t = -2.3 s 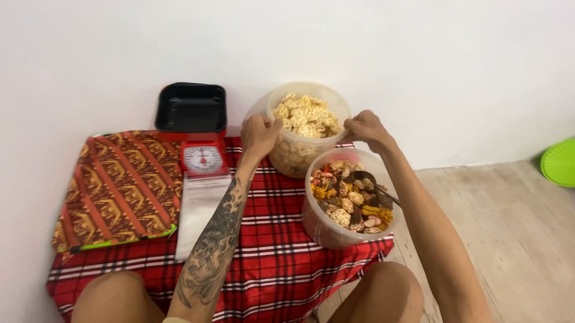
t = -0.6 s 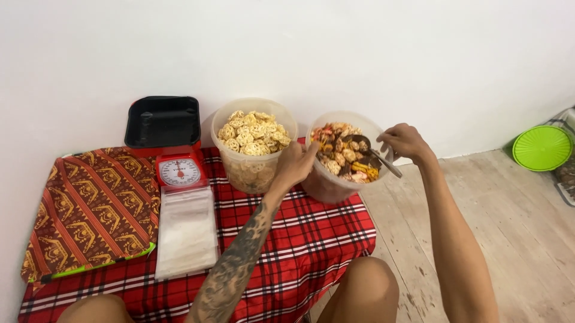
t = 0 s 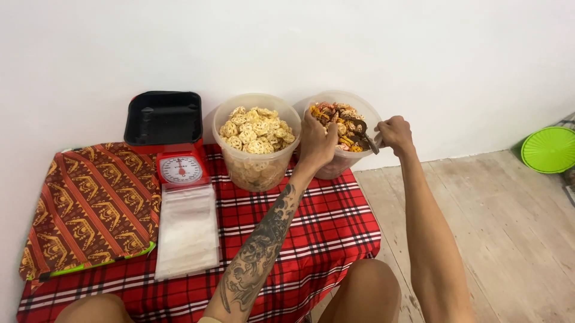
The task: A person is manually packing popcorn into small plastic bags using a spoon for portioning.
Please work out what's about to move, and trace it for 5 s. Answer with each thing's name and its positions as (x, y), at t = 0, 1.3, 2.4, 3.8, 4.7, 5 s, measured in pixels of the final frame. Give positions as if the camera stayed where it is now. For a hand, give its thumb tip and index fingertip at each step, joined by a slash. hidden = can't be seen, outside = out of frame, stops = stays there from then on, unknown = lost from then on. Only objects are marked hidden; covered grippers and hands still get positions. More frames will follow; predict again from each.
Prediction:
clear tub of pale yellow snacks: (257, 141) (251, 140) (244, 138) (244, 140) (245, 146) (245, 162)
clear tub of mixed colorful snacks: (342, 133) (309, 132) stops
metal spoon: (368, 139) (319, 96) (254, 117) (258, 115) (273, 126) (271, 142)
left hand: (338, 123)/(315, 107) (231, 150)/(222, 136) (223, 161)/(216, 138) (221, 142)/(211, 140) (219, 150)/(215, 167) (215, 166)/(210, 173)
right hand: (380, 128)/(376, 135) (345, 94)/(345, 94) (288, 100)/(286, 108) (281, 104)/(280, 107) (294, 133)/(294, 143) (291, 148)/(286, 157)

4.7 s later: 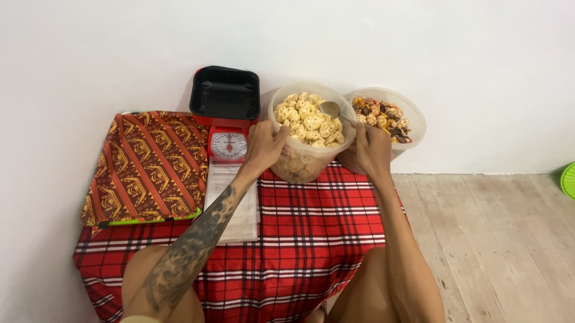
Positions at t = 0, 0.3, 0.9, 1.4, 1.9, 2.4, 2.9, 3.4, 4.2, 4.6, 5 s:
clear tub of pale yellow snacks: (309, 131) (311, 145) stops
metal spoon: (342, 116) (343, 130) (353, 137) (356, 134) stops
clear plastic zip bag: (234, 205) (234, 205) (234, 205) (234, 205) (234, 205) (229, 199) (228, 150) (232, 146) (223, 149) (224, 154) (229, 156)
left hand: (291, 131)/(282, 146) (289, 144)/(279, 151) (239, 154)/(238, 152) (234, 177)/(227, 154) (237, 184)/(232, 159) (230, 171)/(235, 157) (229, 142)/(223, 120) (245, 149)/(247, 154) (261, 168)/(252, 171) (260, 169)/(248, 174) (261, 168)/(241, 173)
right hand: (358, 125)/(353, 135) (358, 139)/(348, 147) (363, 129)/(357, 136) (287, 173)/(271, 148) (259, 180)/(248, 167) (247, 169)/(242, 155) (249, 157)/(251, 153) (255, 178)/(250, 154) (264, 159)/(255, 159) stops

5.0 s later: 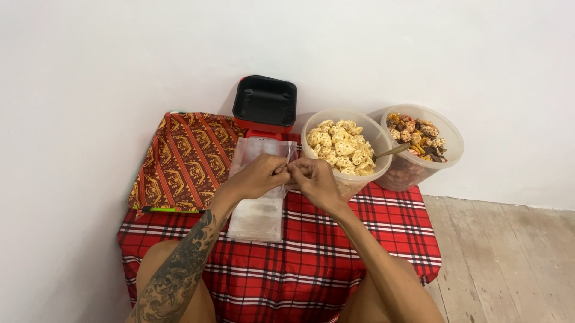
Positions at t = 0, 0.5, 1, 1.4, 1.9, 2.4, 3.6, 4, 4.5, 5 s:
clear plastic zip bag: (262, 161) (267, 162) (265, 162) (268, 168) (263, 169) (260, 169) (271, 167) (285, 163) (280, 170) (271, 170)
left hand: (291, 176)/(272, 179) (291, 176)/(274, 183) (296, 181)/(280, 171) (287, 202)/(294, 136) (287, 208)/(300, 143) (286, 209)/(299, 146) (281, 197)/(296, 136) (268, 183)/(273, 132) (298, 211)/(292, 131) (293, 197)/(298, 147)
right hand: (290, 167)/(284, 169) (284, 172)/(278, 174) (296, 167)/(293, 171) (294, 169)/(303, 158) (293, 176)/(288, 169) (288, 183)/(293, 158) (298, 171)/(301, 165) (304, 165)/(309, 160) (295, 181)/(299, 170) (299, 168)/(298, 162)

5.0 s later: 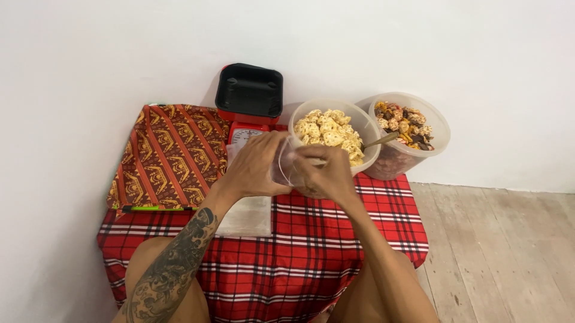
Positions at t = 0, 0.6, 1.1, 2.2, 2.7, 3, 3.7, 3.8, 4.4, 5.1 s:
metal spoon: (379, 141) (369, 145) (365, 139) (381, 134) (351, 136) (294, 154) (303, 146) (341, 128) (341, 142) (335, 142)
left hand: (287, 190)/(291, 138) (292, 183)/(286, 129) (291, 181)/(284, 131) (291, 181)/(283, 132) (296, 184)/(287, 134) (303, 183)/(292, 130) (304, 185)/(291, 130) (298, 182)/(283, 129) (293, 183)/(275, 131) (294, 184)/(276, 131)
right hand: (293, 161)/(292, 154) (372, 132)/(371, 141) (376, 124)/(369, 130) (413, 125)/(400, 129) (381, 119)/(369, 126) (308, 140)/(296, 145) (322, 141)/(315, 143) (376, 116)/(358, 137) (369, 125)/(358, 132) (359, 121)/(346, 130)

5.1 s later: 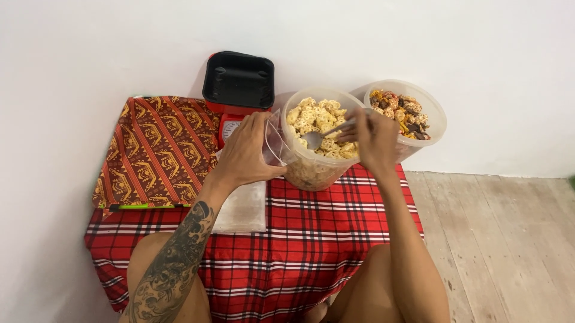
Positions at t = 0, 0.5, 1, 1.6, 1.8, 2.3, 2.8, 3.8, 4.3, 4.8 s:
metal spoon: (334, 130) (348, 130) (338, 122) (312, 123) (365, 114) (342, 125) (351, 127) (363, 124) (349, 118) (340, 116)
clear plastic zip bag: (256, 148) (256, 150) (264, 154) (262, 152) (258, 148) (258, 147) (258, 147) (260, 148) (264, 153) (269, 152)
left hand: (292, 174)/(273, 119) (290, 174)/(274, 120) (300, 177)/(285, 126) (301, 172)/(284, 123) (296, 171)/(276, 118) (294, 171)/(276, 119) (295, 170)/(275, 118) (295, 173)/(277, 119) (300, 175)/(284, 123) (304, 173)/(288, 117)
right hand: (357, 108)/(344, 118) (377, 115)/(364, 122) (370, 100)/(354, 109) (343, 107)/(335, 118) (400, 95)/(382, 105) (362, 106)/(353, 116) (375, 106)/(364, 116) (396, 109)/(382, 114) (381, 97)/(367, 107) (293, 131)/(293, 142)

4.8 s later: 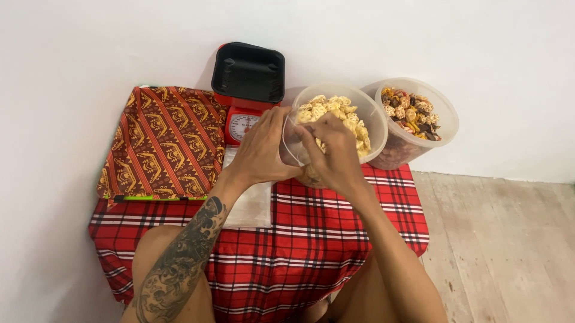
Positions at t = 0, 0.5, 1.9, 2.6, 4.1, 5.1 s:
metal spoon: (347, 114) (338, 111) (379, 132) stops
clear plastic zip bag: (272, 148) (269, 144) (311, 123) (322, 118) (305, 128) (321, 115)
left hand: (308, 171)/(293, 113) (309, 168)/(290, 109) (302, 151)/(295, 122) (299, 152)/(299, 132) (302, 144)/(299, 140) (303, 161)/(304, 149)
right hand: (299, 128)/(297, 139) (371, 106)/(360, 114) (312, 148)/(310, 141) (313, 156)/(314, 137) (314, 158)/(313, 149) (313, 168)/(320, 138)

